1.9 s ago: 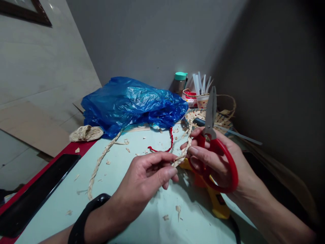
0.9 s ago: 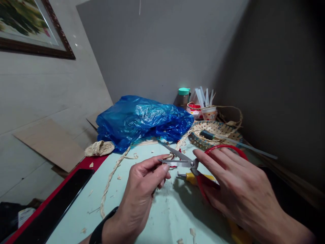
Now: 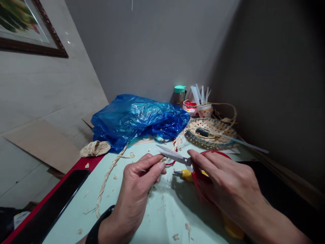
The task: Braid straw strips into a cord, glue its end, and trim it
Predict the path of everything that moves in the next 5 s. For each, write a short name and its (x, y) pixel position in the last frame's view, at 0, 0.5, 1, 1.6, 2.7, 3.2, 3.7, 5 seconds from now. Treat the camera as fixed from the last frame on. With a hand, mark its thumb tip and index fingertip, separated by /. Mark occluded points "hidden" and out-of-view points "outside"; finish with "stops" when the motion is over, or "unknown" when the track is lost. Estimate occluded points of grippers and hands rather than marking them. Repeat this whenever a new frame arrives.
red-handled scissors: (188, 162) (206, 149) (205, 151) (184, 162) (189, 162) (191, 163) stops
braided straw cord: (165, 159) (165, 159) (169, 163) (149, 175) (165, 163) (166, 167) (169, 169) (165, 168)
left hand: (166, 162)/(170, 161) (170, 163)/(166, 154) (165, 161)/(167, 162) (162, 164)/(163, 158) (167, 166)/(171, 156) (170, 169)/(174, 157) (170, 170)/(172, 159) (167, 169)/(169, 161)
right hand: (198, 166)/(189, 154) (194, 151)/(193, 150) (190, 157)/(191, 152) (190, 173)/(184, 154) (195, 164)/(188, 151) (196, 162)/(191, 150) (199, 163)/(191, 150) (200, 164)/(189, 154)

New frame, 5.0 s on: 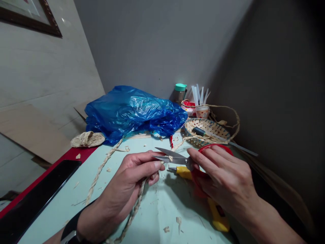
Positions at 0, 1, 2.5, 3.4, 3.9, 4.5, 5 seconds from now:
red-handled scissors: (188, 162) (200, 154) (189, 154) (142, 180) (161, 164) (178, 149) (190, 151)
braided straw cord: (164, 163) (165, 161) (174, 170) (172, 167) (171, 165) (158, 146) (173, 156)
left hand: (165, 164)/(168, 156) (169, 163)/(174, 157) (166, 171)/(172, 176) unknown
right hand: (196, 161)/(187, 152) (190, 156)/(188, 149) (197, 159)/(188, 150) (151, 193)/(145, 185) unknown

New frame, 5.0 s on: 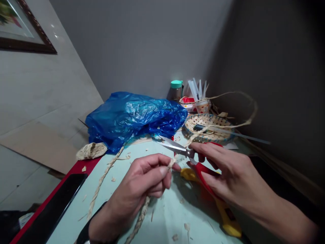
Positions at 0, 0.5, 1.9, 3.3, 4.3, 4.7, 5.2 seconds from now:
red-handled scissors: (190, 154) (201, 143) (189, 164) (215, 141) (189, 163) (190, 161) (201, 152)
braided straw cord: (171, 164) (155, 158) (172, 165) (180, 167) (164, 158) (165, 158) (162, 155)
left hand: (170, 164)/(178, 168) (159, 153)/(166, 154) (174, 169)/(179, 177) (182, 172)/(182, 169) (167, 162)/(172, 161) (167, 162)/(169, 161) (162, 158)/(162, 152)
right hand: (200, 165)/(189, 152) (206, 158)/(198, 140) (200, 169)/(190, 155) (197, 155)/(198, 143) (200, 169)/(189, 155) (199, 166)/(190, 156) (200, 160)/(195, 148)

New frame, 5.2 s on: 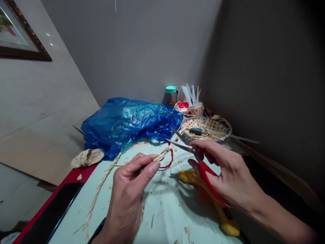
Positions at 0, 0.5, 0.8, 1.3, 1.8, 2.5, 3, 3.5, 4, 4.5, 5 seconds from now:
red-handled scissors: (197, 153) (192, 158) (192, 159) (190, 163) (189, 163) (208, 148) (191, 151) (198, 147) (214, 135) (189, 162) (187, 163)
braided straw cord: (160, 157) (158, 159) (163, 161) (169, 161) (166, 165) (170, 164) (168, 162) (176, 169) (171, 164) (161, 158) (165, 159)
left hand: (161, 161)/(160, 155) (160, 161)/(159, 154) (160, 163)/(162, 158) (165, 164)/(170, 162) (166, 164)/(171, 165) (165, 162)/(168, 171) (160, 164)/(170, 156) (170, 174)/(176, 172) (169, 169)/(172, 169) (159, 164)/(164, 154) (168, 168)/(172, 162)
right hand: (197, 161)/(191, 150) (202, 167)/(189, 149) (203, 168)/(189, 149) (201, 171)/(188, 154) (199, 164)/(189, 155) (205, 157)/(199, 143) (198, 162)/(188, 153) (205, 158)/(196, 146) (216, 148)/(212, 126) (195, 168)/(186, 150) (195, 166)/(187, 150)

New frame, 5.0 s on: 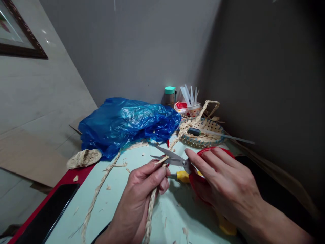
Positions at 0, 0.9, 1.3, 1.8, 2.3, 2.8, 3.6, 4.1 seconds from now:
red-handled scissors: (185, 163) (186, 163) (186, 164) (220, 137) (248, 121) (244, 121) (219, 137) (186, 158)
braided straw cord: (164, 160) (164, 163) (166, 165) (178, 166) (183, 175) (184, 179) (169, 162) (166, 173)
left hand: (167, 169)/(171, 163) (166, 167)/(169, 166) (170, 168)/(174, 175) (176, 173)/(179, 165) (177, 178)/(185, 180) (180, 182)/(184, 183) (169, 171)/(168, 158) (167, 167)/(170, 176)
right hand: (193, 166)/(185, 151) (196, 165)/(186, 154) (195, 164)/(188, 155) (205, 141)/(205, 136) (225, 125)/(236, 118) (222, 126)/(231, 119) (204, 142)/(208, 124) (196, 165)/(182, 152)

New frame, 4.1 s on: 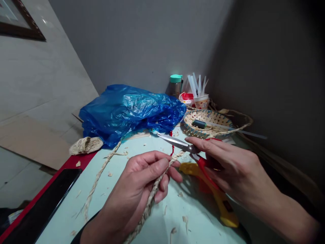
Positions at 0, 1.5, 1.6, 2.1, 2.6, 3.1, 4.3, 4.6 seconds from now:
red-handled scissors: (192, 149) (192, 162) (188, 162) (190, 167) (191, 168) (188, 166) (227, 129) (219, 138)
braided straw cord: (170, 163) (160, 161) (155, 160) (163, 163) (164, 163) (160, 163) (175, 157) (170, 152)
left hand: (172, 157)/(175, 166) (170, 160)/(173, 161) (169, 157)/(172, 159) (173, 164)/(173, 166) (173, 164)/(175, 166) (174, 161)/(173, 165) (171, 160)/(174, 158) (163, 150)/(164, 152)
right hand: (202, 157)/(188, 142) (186, 180)/(186, 166) (190, 180)/(185, 162) (202, 178)/(187, 158) (204, 177)/(189, 162) (201, 176)/(184, 161) (209, 141)/(211, 125) (202, 150)/(204, 133)

